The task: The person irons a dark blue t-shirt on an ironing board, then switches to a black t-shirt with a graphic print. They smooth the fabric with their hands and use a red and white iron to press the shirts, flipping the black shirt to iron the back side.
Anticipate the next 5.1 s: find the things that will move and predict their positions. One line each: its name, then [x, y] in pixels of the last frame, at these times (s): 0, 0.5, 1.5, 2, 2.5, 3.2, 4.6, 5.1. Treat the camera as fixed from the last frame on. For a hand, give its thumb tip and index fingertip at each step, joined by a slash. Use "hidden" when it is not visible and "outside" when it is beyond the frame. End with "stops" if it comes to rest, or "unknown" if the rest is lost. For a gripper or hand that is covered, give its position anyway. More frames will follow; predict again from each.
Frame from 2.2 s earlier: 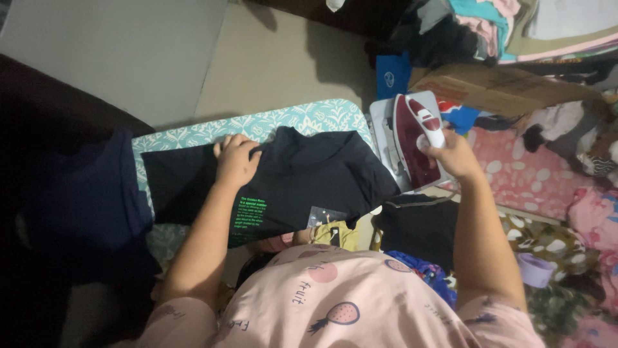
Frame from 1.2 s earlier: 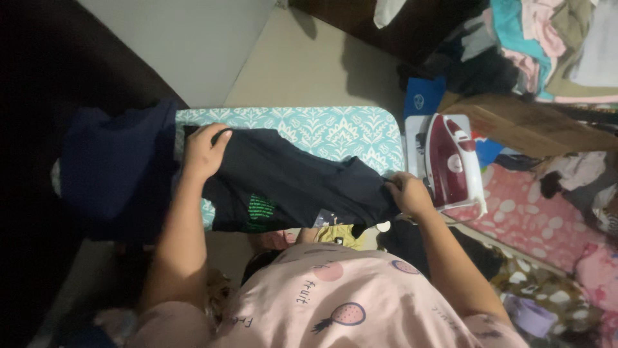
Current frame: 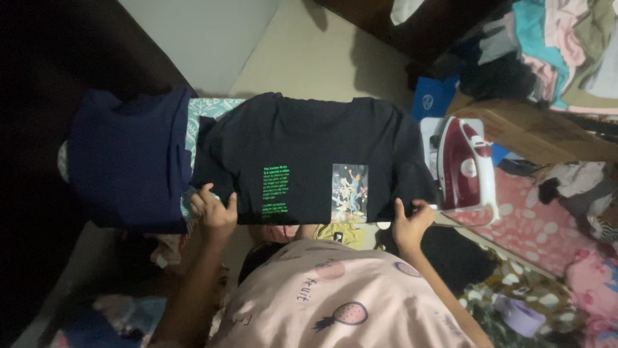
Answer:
black t-shirt with graphic print: [311, 159] [314, 160] [316, 164] [312, 148] [311, 140] [313, 142] [315, 146] [308, 143]
left hand: [235, 196]/[208, 185] [218, 209]/[206, 201] [236, 131]/[226, 130] [234, 117]/[228, 122] [256, 109]/[244, 107] [292, 125]/[293, 102] [288, 128]/[276, 97] [289, 130]/[285, 100]
right hand: [397, 202]/[415, 202] [417, 210]/[418, 208] [302, 142]/[299, 123] [291, 96]/[288, 88] [289, 89]/[292, 78] [326, 135]/[331, 126] [287, 95]/[293, 88] [330, 102]/[333, 96]

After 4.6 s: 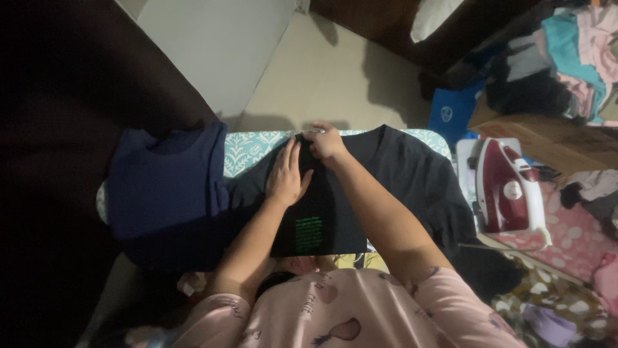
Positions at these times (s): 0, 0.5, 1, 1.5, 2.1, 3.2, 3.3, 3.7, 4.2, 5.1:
red and white iron: [508, 188] [508, 188] [508, 188] [508, 188] [489, 197] [331, 201] [328, 192] [328, 174] [310, 182] [313, 190]
black t-shirt with graphic print: [346, 197] [341, 200] [341, 202] [338, 203] [360, 204] stops
left hand: [311, 171]/[297, 142] [312, 173]/[306, 143] [313, 172]/[300, 141] [376, 206]/[381, 174] [385, 191]/[387, 159] [267, 160]/[256, 156] [267, 158]/[258, 155] [268, 154]/[261, 154] [263, 156]/[259, 155] [263, 154]/[257, 144]
right hand: [305, 134]/[310, 125] [350, 139]/[353, 132] [421, 157]/[427, 151] [414, 153]/[425, 152] [490, 193]/[503, 190] [329, 198]/[329, 191] [326, 186]/[326, 179] [324, 167]/[323, 165] [311, 178]/[303, 166] [314, 189]/[308, 169]

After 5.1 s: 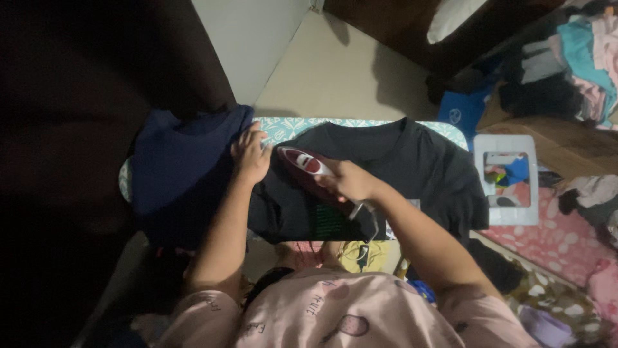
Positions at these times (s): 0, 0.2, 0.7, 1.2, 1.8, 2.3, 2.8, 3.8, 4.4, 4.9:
red and white iron: [320, 178] [351, 176] [350, 169] [349, 156] [329, 186] [335, 176] [395, 128] [430, 191] [376, 187] [371, 186]
left hand: [271, 146]/[265, 136] [282, 153]/[270, 146] [278, 149]/[269, 149] [277, 150]/[268, 147] [275, 151]/[267, 148] [275, 153]/[266, 150] [283, 156]/[271, 142] [353, 175]/[346, 160] [324, 172]/[318, 167] [324, 170]/[318, 167]
right hand: [320, 179]/[315, 160] [350, 177]/[344, 162] [348, 165]/[347, 157] [349, 154]/[347, 142] [329, 197]/[319, 188] [335, 189]/[326, 172] [399, 129]/[400, 128] [431, 199]/[432, 189] [388, 201]/[374, 184] [387, 194]/[379, 187]

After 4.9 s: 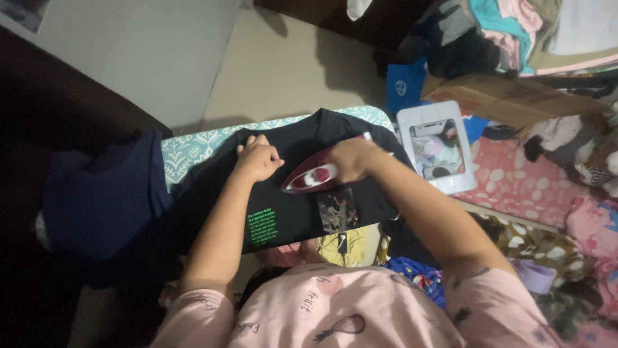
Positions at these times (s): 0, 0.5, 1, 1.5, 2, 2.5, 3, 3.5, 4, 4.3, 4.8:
red and white iron: [328, 170] [361, 158] [369, 175] [365, 158] [383, 173] [374, 164] [383, 185] [378, 170] [373, 173] [364, 166] [350, 152]
black t-shirt with graphic print: [292, 193] [292, 193] [292, 193] [292, 193] [322, 176] [331, 168] [356, 170] [355, 178] [329, 174] [318, 173] [316, 170]
left hand: [283, 164]/[276, 162] [284, 161]/[277, 160] [317, 152]/[308, 146] [314, 145]/[308, 143] [334, 114]/[325, 109] [336, 103]/[330, 95] [380, 118]/[380, 119] [377, 118]/[380, 120] [327, 122]/[322, 114] [323, 113]/[322, 111] [314, 104]/[312, 104]
right hand: [345, 176]/[337, 170] [365, 163]/[367, 160] [375, 172]/[370, 166] [365, 152]/[368, 157] [383, 174]/[382, 169] [375, 164]/[375, 158] [380, 189]/[383, 180] [377, 168]/[376, 162] [372, 170]/[369, 167] [361, 162]/[358, 161] [346, 148]/[346, 153]

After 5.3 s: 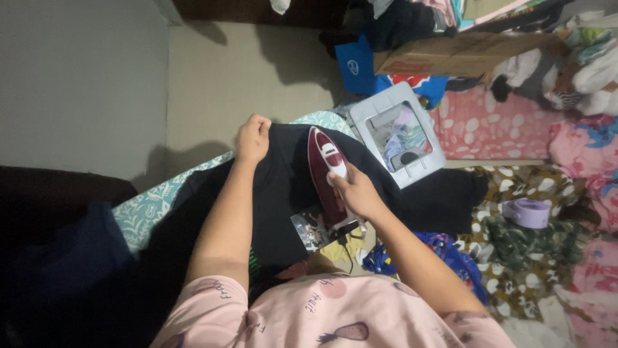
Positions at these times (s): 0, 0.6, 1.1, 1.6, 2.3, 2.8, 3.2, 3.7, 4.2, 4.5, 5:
red and white iron: [332, 177] [308, 171] [358, 188] [375, 233] [344, 194] [349, 201] [356, 211] [356, 224] [383, 231] [381, 240] [364, 239]
black t-shirt with graphic print: [268, 206] [267, 208] [269, 204] [295, 204] [277, 202] [278, 208] [278, 206] [277, 208] [259, 210] stops
left hand: [267, 122]/[265, 123] [266, 120]/[264, 121] [274, 118]/[272, 115] [354, 139]/[353, 135] [304, 134]/[291, 126] [298, 128]/[291, 123] [299, 127]/[291, 122] [298, 127]/[291, 124] [299, 131]/[290, 118] [312, 201]/[305, 172] [297, 199]/[289, 172]
right hand: [330, 174]/[328, 167] [307, 170]/[309, 175] [357, 189]/[356, 180] [377, 241]/[372, 221] [344, 196]/[343, 189] [348, 204]/[347, 188] [353, 213]/[352, 196] [358, 231]/[356, 213] [382, 238]/[385, 216] [385, 253]/[382, 228] [369, 250]/[365, 220]

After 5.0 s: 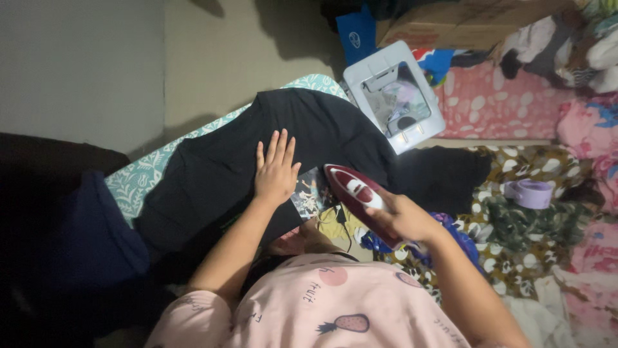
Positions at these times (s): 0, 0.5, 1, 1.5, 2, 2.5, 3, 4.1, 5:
red and white iron: [366, 202] [370, 198] [319, 155] [300, 142] [296, 147] [303, 139] [297, 209] [300, 201] [306, 210]
left hand: [299, 166]/[292, 138] [315, 178]/[296, 141] [264, 170]/[243, 142] [235, 170]/[214, 150] [230, 171]/[220, 150] [235, 168]/[226, 147] [247, 167]/[231, 143] stops
right hand: [370, 212]/[367, 184] [372, 206]/[368, 186] [318, 155]/[316, 142] [321, 147]/[307, 133] [312, 150]/[311, 140] [310, 150]/[310, 131] [301, 216]/[299, 204] [300, 206]/[302, 205] [306, 218]/[304, 202]

